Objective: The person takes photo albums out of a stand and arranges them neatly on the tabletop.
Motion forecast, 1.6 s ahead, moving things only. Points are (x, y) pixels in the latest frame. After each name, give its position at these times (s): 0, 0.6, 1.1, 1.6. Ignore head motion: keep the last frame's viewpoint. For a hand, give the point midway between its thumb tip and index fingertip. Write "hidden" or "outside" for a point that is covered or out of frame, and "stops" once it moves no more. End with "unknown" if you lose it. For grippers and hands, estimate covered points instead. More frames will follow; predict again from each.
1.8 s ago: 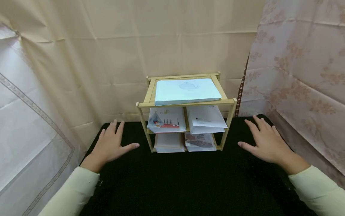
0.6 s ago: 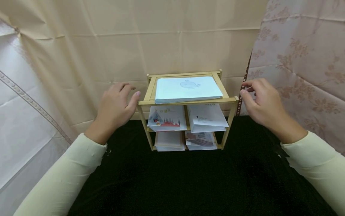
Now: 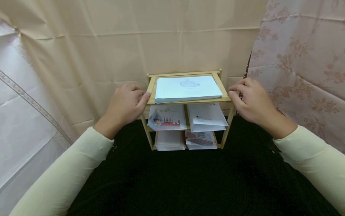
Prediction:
left hand: (148, 94) (156, 99) (157, 105) (158, 106)
right hand: (230, 92) (223, 95) (220, 96) (219, 100)

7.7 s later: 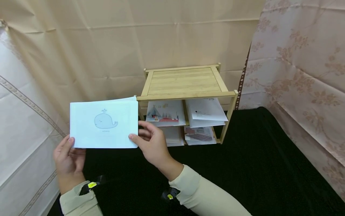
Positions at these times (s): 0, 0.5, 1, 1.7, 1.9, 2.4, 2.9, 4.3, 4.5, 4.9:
light blue photo album with whale drawing: (104, 124) (102, 128) (107, 129) (111, 135) (112, 135) (118, 135) (120, 137) stops
right hand: (133, 129) (129, 131) (132, 137) (138, 141) (139, 141) (142, 142) (143, 144) (142, 147) stops

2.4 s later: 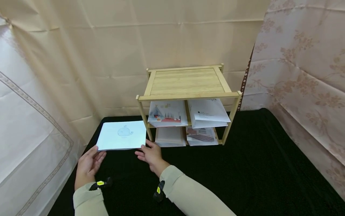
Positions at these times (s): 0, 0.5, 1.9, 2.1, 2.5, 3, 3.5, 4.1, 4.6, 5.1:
left hand: (98, 144) (100, 145) (100, 147) (100, 147) (100, 147) (98, 148) (95, 143) (94, 132) (107, 117) (121, 118)
right hand: (144, 142) (145, 144) (144, 147) (144, 147) (146, 148) (147, 149) (147, 148) (147, 148) (154, 145) (166, 138)

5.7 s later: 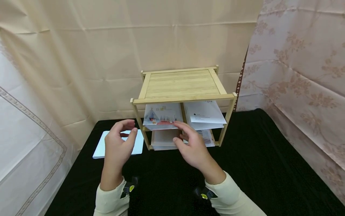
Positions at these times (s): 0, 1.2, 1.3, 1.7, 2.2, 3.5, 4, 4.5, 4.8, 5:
white photo album with teepee illustration: (163, 115) (163, 115) (163, 115) (164, 115) (164, 116) (164, 120) (164, 120) (165, 121) stops
left hand: (135, 124) (148, 127) (148, 127) (149, 127) (148, 128) (146, 128) (147, 129) (147, 130) stops
right hand: (174, 131) (174, 131) (174, 131) (174, 132) (175, 133) (180, 132) (181, 132) (181, 133) stops

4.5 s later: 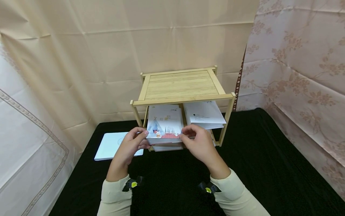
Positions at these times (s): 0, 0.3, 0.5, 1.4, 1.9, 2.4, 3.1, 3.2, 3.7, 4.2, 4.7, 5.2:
white photo album with teepee illustration: (164, 122) (165, 122) (165, 124) (166, 128) (166, 131) (166, 132) (167, 135) (168, 136) (169, 137) (169, 138) (167, 148) (163, 157)
left hand: (147, 131) (147, 132) (147, 133) (148, 139) (149, 141) (149, 135) (152, 137) (152, 138) (152, 138) (153, 138) (152, 147) (148, 156)
right hand: (181, 134) (182, 135) (182, 135) (178, 137) (178, 140) (178, 141) (180, 142) (179, 141) (179, 140) (179, 141) (177, 149) (173, 160)

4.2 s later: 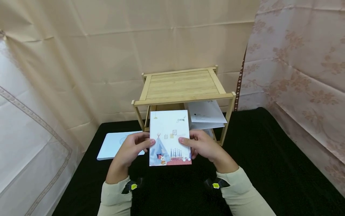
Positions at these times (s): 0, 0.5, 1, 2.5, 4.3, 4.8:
white photo album with teepee illustration: (170, 137) (168, 147) (164, 157) (142, 174) (110, 179) (105, 178)
left hand: (154, 138) (153, 146) (149, 155) (130, 174) (99, 179) (93, 177)
right hand: (180, 140) (178, 149) (174, 159) (156, 179) (129, 184) (124, 183)

